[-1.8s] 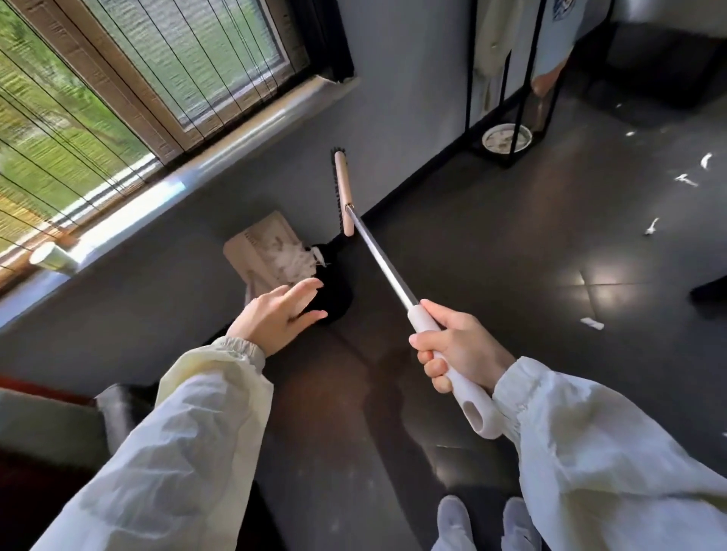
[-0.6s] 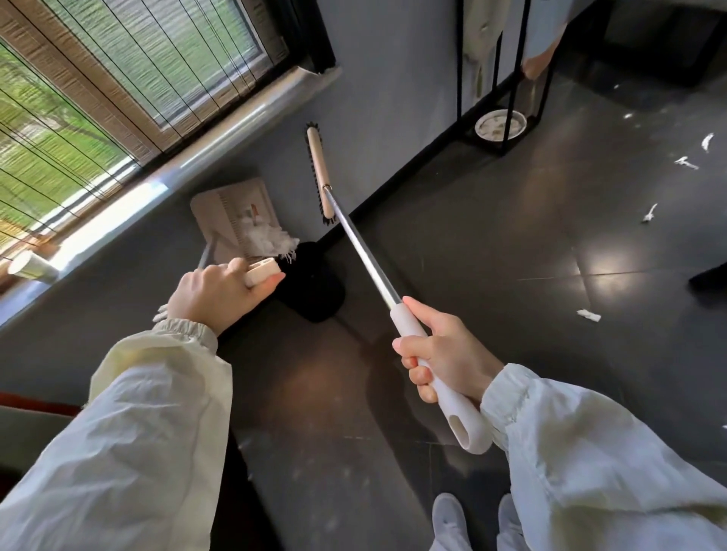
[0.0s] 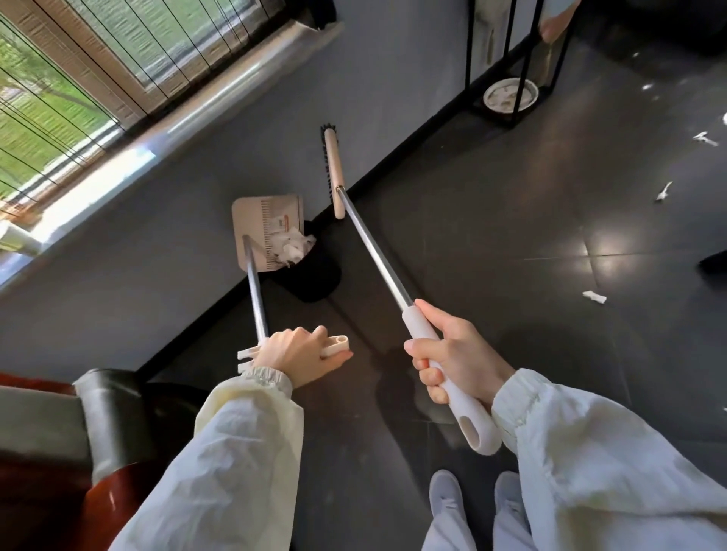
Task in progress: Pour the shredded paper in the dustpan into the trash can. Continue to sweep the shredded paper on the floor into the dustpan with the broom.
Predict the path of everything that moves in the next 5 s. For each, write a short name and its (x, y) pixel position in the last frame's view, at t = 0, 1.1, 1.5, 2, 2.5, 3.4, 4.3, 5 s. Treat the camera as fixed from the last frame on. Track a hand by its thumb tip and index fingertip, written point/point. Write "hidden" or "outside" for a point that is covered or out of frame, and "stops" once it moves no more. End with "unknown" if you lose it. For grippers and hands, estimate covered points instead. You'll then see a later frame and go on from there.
broom with metal pole and white grip: (378, 256) (368, 250) (379, 254) (372, 213) (514, 104) outside outside outside
long-handled beige dustpan: (264, 234) (228, 208) (261, 234) (237, 200) (401, 329) outside outside outside
clump of shredded white paper: (291, 245) (266, 235) hidden hidden hidden hidden hidden hidden
left hand: (348, 351)/(314, 350) (306, 326)/(267, 333) (335, 344)/(304, 338) (209, 170)/(187, 190) (269, 95)/(281, 33) outside outside outside
right hand: (403, 346)/(409, 295) (398, 344)/(400, 291) (406, 346)/(410, 295) (397, 311)/(404, 255) (537, 244)/(540, 179) outside outside outside

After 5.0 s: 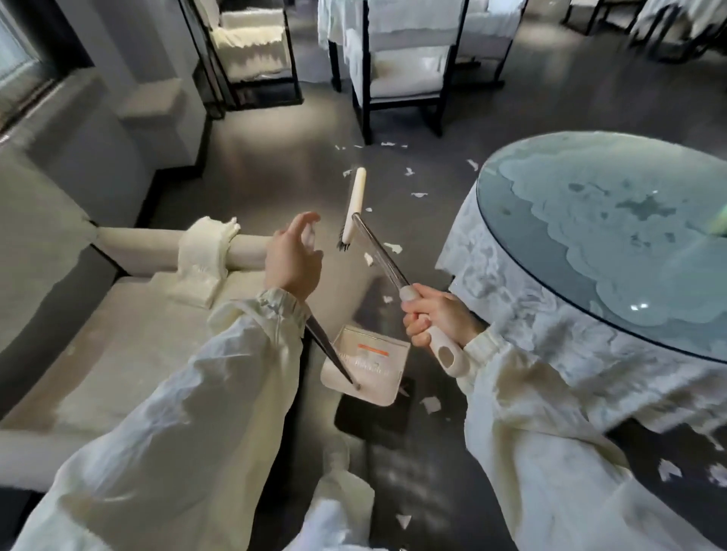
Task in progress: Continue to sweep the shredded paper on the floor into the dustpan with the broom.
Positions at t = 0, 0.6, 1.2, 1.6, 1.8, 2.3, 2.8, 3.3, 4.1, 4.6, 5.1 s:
broom with metal pole and white grip: (385, 259) (375, 102) (391, 44) (392, 28) (392, 27) (410, 34) (398, 44) (384, 61) (424, 59) (404, 69) (431, 80)
long-handled beige dustpan: (365, 367) (344, 146) (364, 86) (379, 63) (385, 56) (413, 58) (411, 58) (399, 57) (433, 59) (437, 64) (457, 67)
left hand: (315, 252)/(315, 218) (322, 86)/(321, 69) (344, 42)/(343, 32) (355, 32)/(353, 26) (361, 31)/(357, 25) (389, 46)/(381, 39) (391, 51)/(384, 45) (384, 54)/(376, 50) (417, 55)/(409, 51) (430, 63)/(422, 59) (450, 67)/(442, 62)
right hand: (400, 312)/(416, 302) (377, 129)/(385, 117) (395, 62)/(397, 54) (401, 42)/(404, 33) (402, 39)/(405, 31) (423, 42)/(422, 36) (411, 49)/(407, 46) (400, 60)/(394, 66) (436, 53)/(428, 62) (417, 66)/(408, 73) (446, 74)/(434, 81)

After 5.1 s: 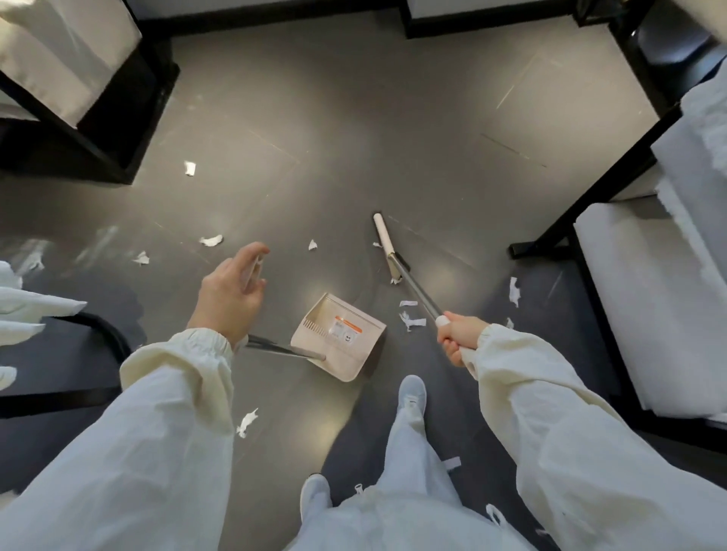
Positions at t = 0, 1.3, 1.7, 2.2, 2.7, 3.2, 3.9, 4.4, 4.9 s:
broom with metal pole and white grip: (417, 290) (516, 329) (467, 363) (540, 377) (416, 454) (424, 405) (490, 524) (517, 531) outside
long-handled beige dustpan: (337, 337) (317, 402) (316, 421) (327, 422) (289, 480) (287, 519) outside outside outside
curved white paper scrap: (411, 214) (411, 214) (411, 214) (411, 214) (411, 214) (411, 214) (433, 518) outside outside
forked white paper scrap: (411, 322) (411, 322) (411, 322) (411, 322) (374, 354) (332, 442) hidden hidden hidden
narrow white paper scrap: (513, 292) (513, 292) (471, 335) (553, 333) (381, 420) (377, 398) (377, 398) (377, 398) hidden
long white paper strip: (435, 467) (435, 467) (435, 467) (435, 467) (435, 467) (435, 467) (435, 467) (435, 467) (453, 494)
left hand: (258, 284)/(267, 253) (218, 354)/(228, 324) (241, 358)/(256, 328) (247, 369)/(264, 338) (220, 426)/(241, 391) (218, 492)/(238, 453) outside outside outside
right hand: (443, 337)/(443, 310) (511, 381)/(516, 359) (477, 429)/(483, 390) (528, 440)/(536, 409) (431, 541)/(440, 481) (447, 475)/(446, 423) outside/(514, 521) outside/(552, 543) outside

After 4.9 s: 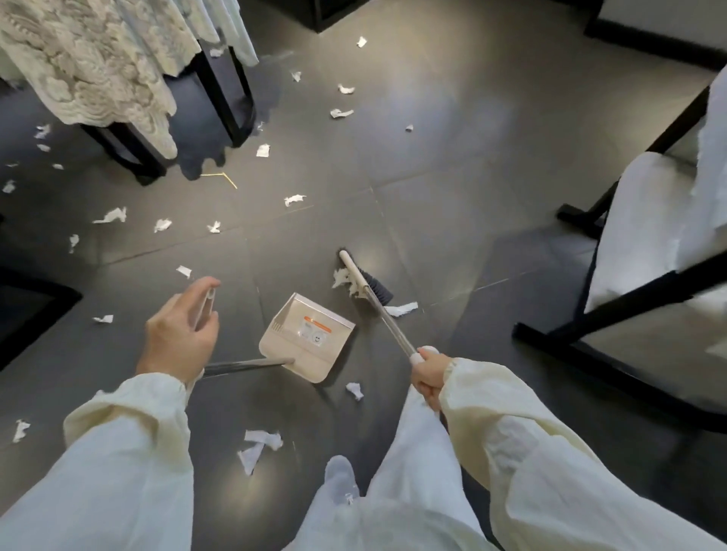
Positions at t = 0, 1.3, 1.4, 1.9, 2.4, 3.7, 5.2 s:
broom with metal pole and white grip: (392, 326) (275, 550) outside outside outside (171, 498) (149, 427)
long-handled beige dustpan: (306, 339) outside outside outside outside outside (35, 452)
curved white paper scrap: (342, 277) (318, 311) (318, 311) (318, 311) (318, 311) hidden hidden
long white paper strip: (401, 308) (325, 362) (325, 362) (325, 362) (325, 362) (305, 356) hidden
left hand: (211, 317)/(219, 286) outside outside outside outside outside outside/(2, 376)
right hand: (418, 378)/(416, 354) outside outside outside outside outside (153, 513)/(153, 507)

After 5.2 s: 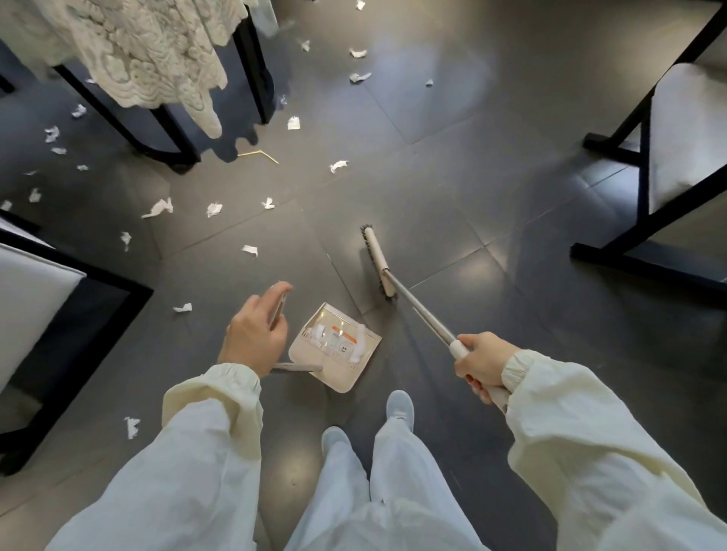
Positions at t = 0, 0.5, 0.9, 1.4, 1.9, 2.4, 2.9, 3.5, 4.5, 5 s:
broom with metal pole and white grip: (424, 311) (365, 395) (381, 510) outside outside outside outside outside outside outside
long-handled beige dustpan: (334, 349) (318, 378) (304, 508) outside outside outside outside outside outside outside
left hand: (276, 319)/(289, 288) (263, 337)/(273, 306) (218, 521)/(222, 495) outside outside outside outside outside outside outside
right hand: (464, 369)/(458, 368) (419, 465)/(404, 449) outside outside outside outside outside outside outside outside

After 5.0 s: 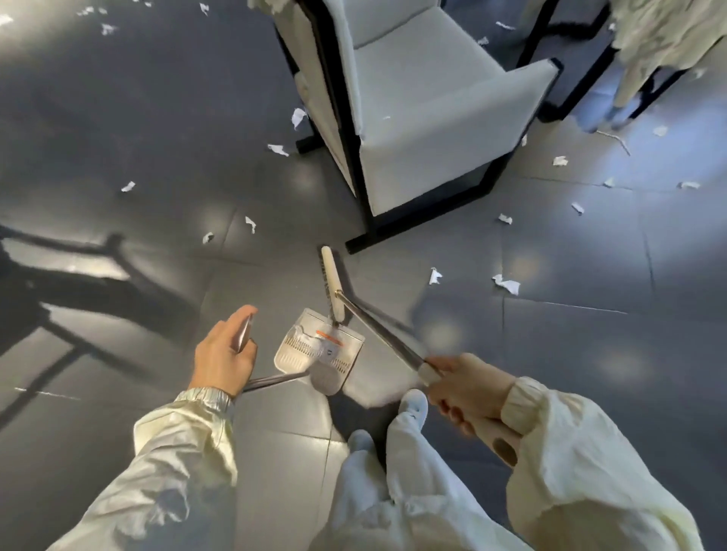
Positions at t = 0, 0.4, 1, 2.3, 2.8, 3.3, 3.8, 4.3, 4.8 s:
broom with metal pole and white grip: (383, 333) (564, 264) (570, 254) (563, 220) (652, 152) (646, 153) outside outside outside
long-handled beige dustpan: (318, 352) (436, 269) (467, 225) (486, 199) (587, 152) (607, 132) (674, 104) outside outside
crumpled white paper scrap: (507, 284) (507, 284) (556, 225) hidden hidden hidden hidden hidden hidden
small white paper scrap: (577, 208) (577, 208) (577, 208) (577, 208) (577, 208) (577, 208) (577, 208) outside hidden
left hand: (245, 348)/(254, 313) (370, 236)/(393, 212) (408, 178)/(436, 160) (462, 151)/(485, 138) (543, 112)/(565, 94) (581, 91)/(599, 77) (648, 63)/(668, 51) (697, 55)/(718, 40) (708, 42)/outside
right hand: (432, 392)/(426, 396) (577, 322)/(580, 322) (583, 300)/(575, 301) (587, 285)/(574, 262) (663, 190)/(649, 192) (686, 179)/(660, 186) outside outside outside

